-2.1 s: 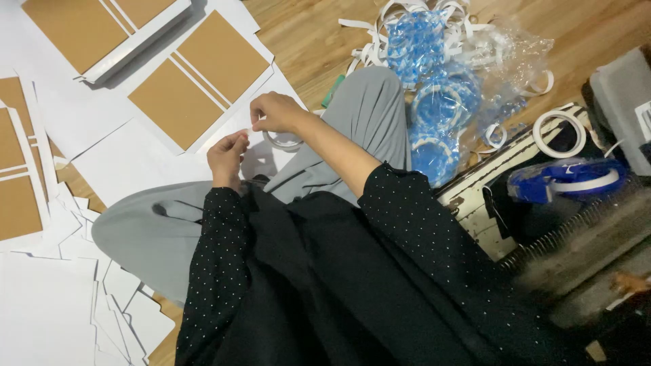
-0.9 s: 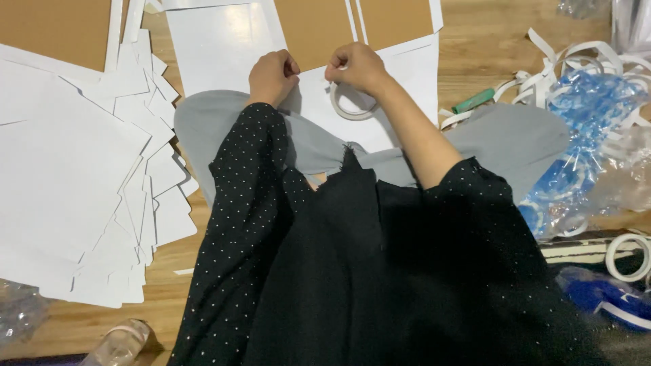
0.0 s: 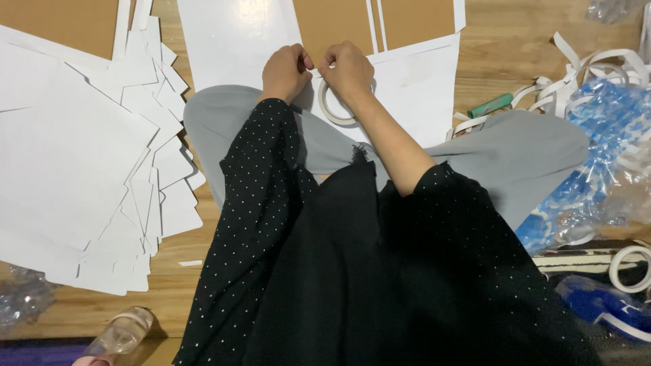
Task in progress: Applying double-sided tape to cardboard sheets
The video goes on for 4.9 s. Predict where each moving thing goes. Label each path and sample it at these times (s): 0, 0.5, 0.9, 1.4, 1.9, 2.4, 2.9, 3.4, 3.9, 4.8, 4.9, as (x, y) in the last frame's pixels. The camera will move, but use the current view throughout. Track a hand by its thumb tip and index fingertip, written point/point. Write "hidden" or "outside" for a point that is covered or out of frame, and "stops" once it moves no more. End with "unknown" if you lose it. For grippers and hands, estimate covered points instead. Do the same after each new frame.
white double-sided tape roll: (341, 102) (340, 101) (340, 101) (340, 101) (347, 99) (466, 62) (486, 63) (482, 66) stops
left hand: (303, 76)/(307, 69) (309, 76)/(308, 68) (310, 72)/(308, 66) (313, 75)/(307, 66) (305, 71)/(308, 64) (308, 79)/(309, 68) (310, 80)/(310, 70) (312, 79)/(309, 68) (312, 80)/(308, 69) (333, 82)/(344, 35) (402, 86)/(409, 47)
right hand: (325, 65)/(327, 69) (329, 65)/(328, 69) (329, 65)/(327, 69) (327, 65)/(327, 67) (317, 69)/(328, 69) (433, 46)/(443, 43) (454, 47)/(469, 40) (456, 45)/(468, 37) (464, 43)/(467, 39) (461, 39)/(462, 34) (456, 45)/(457, 43)

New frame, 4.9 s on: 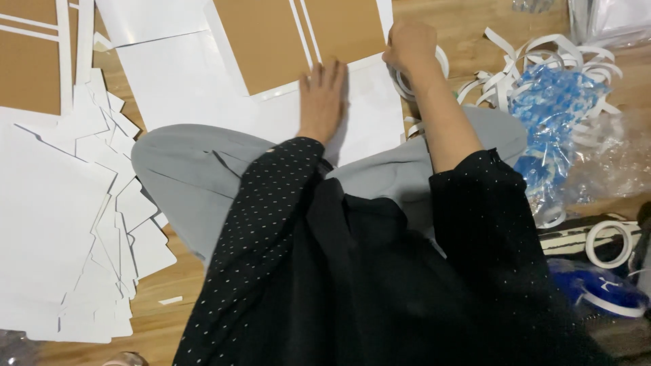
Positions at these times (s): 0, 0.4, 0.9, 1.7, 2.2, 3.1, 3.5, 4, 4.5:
white double-sided tape roll: (419, 72) (411, 83) (406, 91) (425, 88) (410, 116) (399, 110) (399, 110) (395, 115) (385, 120)
brown cardboard sheet with white border: (302, 27) (302, 27) (302, 27) (302, 27) (305, 41) (313, 69) (309, 68) (311, 73) (282, 16)
left hand: (344, 100)/(342, 63) (289, 124)/(252, 98) (360, 89)/(368, 65) (363, 112)/(371, 77) (246, 77)/(220, 83) (241, 91)/(215, 90) (247, 84)/(225, 86) (261, 84)/(229, 87) (231, 2)/outside
right hand: (393, 53)/(394, 50) (391, 60)/(388, 51) (392, 63)/(391, 64) (424, 21)/(441, 22) (358, 109)/(369, 80) (373, 79)/(394, 40) (366, 94)/(379, 48) (364, 96)/(377, 51) (356, 100)/(363, 77)

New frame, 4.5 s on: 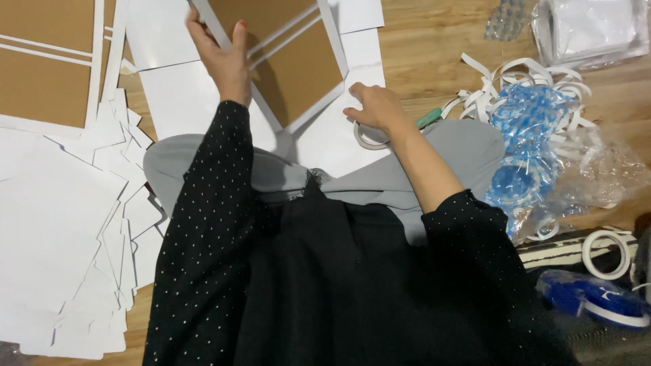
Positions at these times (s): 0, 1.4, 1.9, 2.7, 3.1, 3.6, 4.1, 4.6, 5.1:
white double-sided tape roll: (375, 130) (314, 133) (315, 133) (325, 128) (368, 96) (378, 99) (379, 100) (380, 98) (385, 95)
brown cardboard sheet with white border: (282, 39) (288, 62) stops
left hand: (238, 24)/(201, 5) (273, 116)/(275, 113) (276, 121)/(275, 113) (275, 112)/(277, 104) (275, 113)/(277, 108) (278, 122)/(276, 109) (280, 123)/(275, 109) (276, 120)/(274, 109) (288, 140)/(288, 113)
right hand: (347, 112)/(354, 93) (293, 114)/(295, 114) (296, 114)/(295, 116) (299, 114)/(302, 107) (339, 91)/(354, 85) (352, 88)/(359, 84) stops

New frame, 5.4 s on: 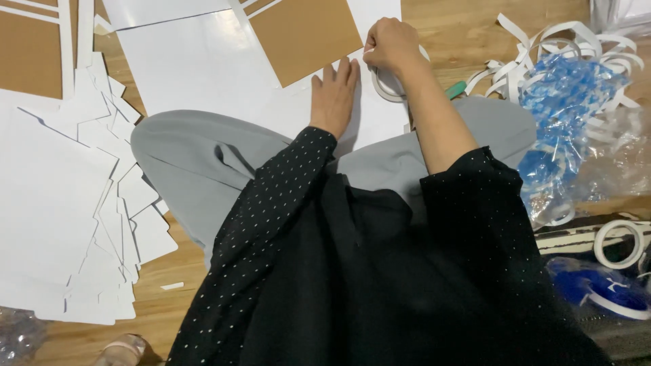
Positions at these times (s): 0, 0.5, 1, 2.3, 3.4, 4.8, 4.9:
white double-sided tape roll: (398, 75) (414, 42) (409, 78) (436, 67) (348, 113) (372, 95) (379, 86)
brown cardboard sheet with white border: (293, 20) (293, 20) (293, 20) hidden (317, 21) stops
left hand: (340, 91)/(349, 62) (338, 87)/(356, 65) (330, 82)/(329, 48) unknown
right hand: (381, 54)/(375, 56) (377, 37)/(372, 41) (370, 21)/(392, 6) (423, 53)/(427, 42) (327, 86)/(333, 89) (331, 88)/(347, 77) (347, 82)/(360, 73)

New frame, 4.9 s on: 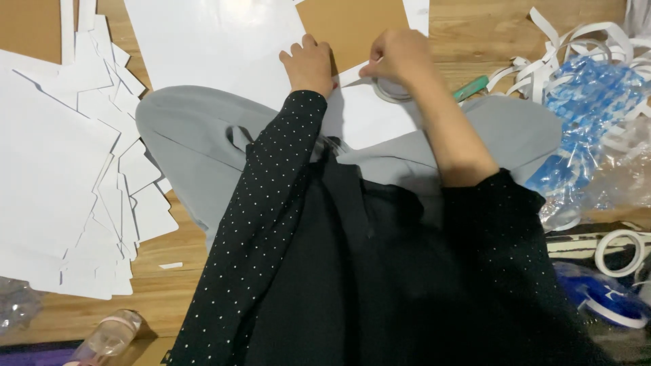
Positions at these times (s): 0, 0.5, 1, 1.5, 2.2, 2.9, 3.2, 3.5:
white double-sided tape roll: (397, 81) (439, 72) (445, 70) (445, 70) (450, 58) (446, 78) (434, 94) (433, 92)
brown cardboard sheet with white border: (344, 16) (344, 16) (344, 16) (344, 16) (344, 16) (344, 16) outside outside
left hand: (325, 78)/(319, 55) (326, 83)/(318, 58) (318, 78)/(318, 59) (322, 82)/(317, 61) (382, 83)/(405, 49) (389, 90)/(398, 51) outside outside
right hand: (364, 74)/(378, 66) (411, 57)/(425, 49) (425, 49)/(424, 50) (423, 48)/(420, 49) (405, 51)/(420, 36) outside/(464, 4) (380, 61)/(414, 10) (383, 59)/(404, 32)

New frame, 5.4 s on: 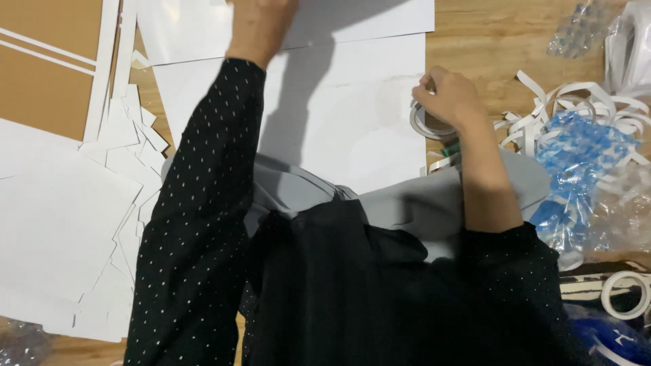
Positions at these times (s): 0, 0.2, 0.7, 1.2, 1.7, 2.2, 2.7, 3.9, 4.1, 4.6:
white double-sided tape roll: (434, 117) (417, 118) (345, 160) (320, 159) (316, 158) (317, 161) (327, 158) (437, 116) stops
brown cardboard sheet with white border: hidden (327, 52) (329, 77) (333, 83) stops
right hand: (414, 90)/(423, 88) (410, 112)/(406, 108) (323, 140)/(329, 143) (296, 140)/(303, 143) (293, 139)/(302, 143) (298, 138)/(302, 144) (305, 143)/(305, 133) (418, 96)/(425, 91) (415, 96)/(424, 91) (416, 92)/(417, 94)

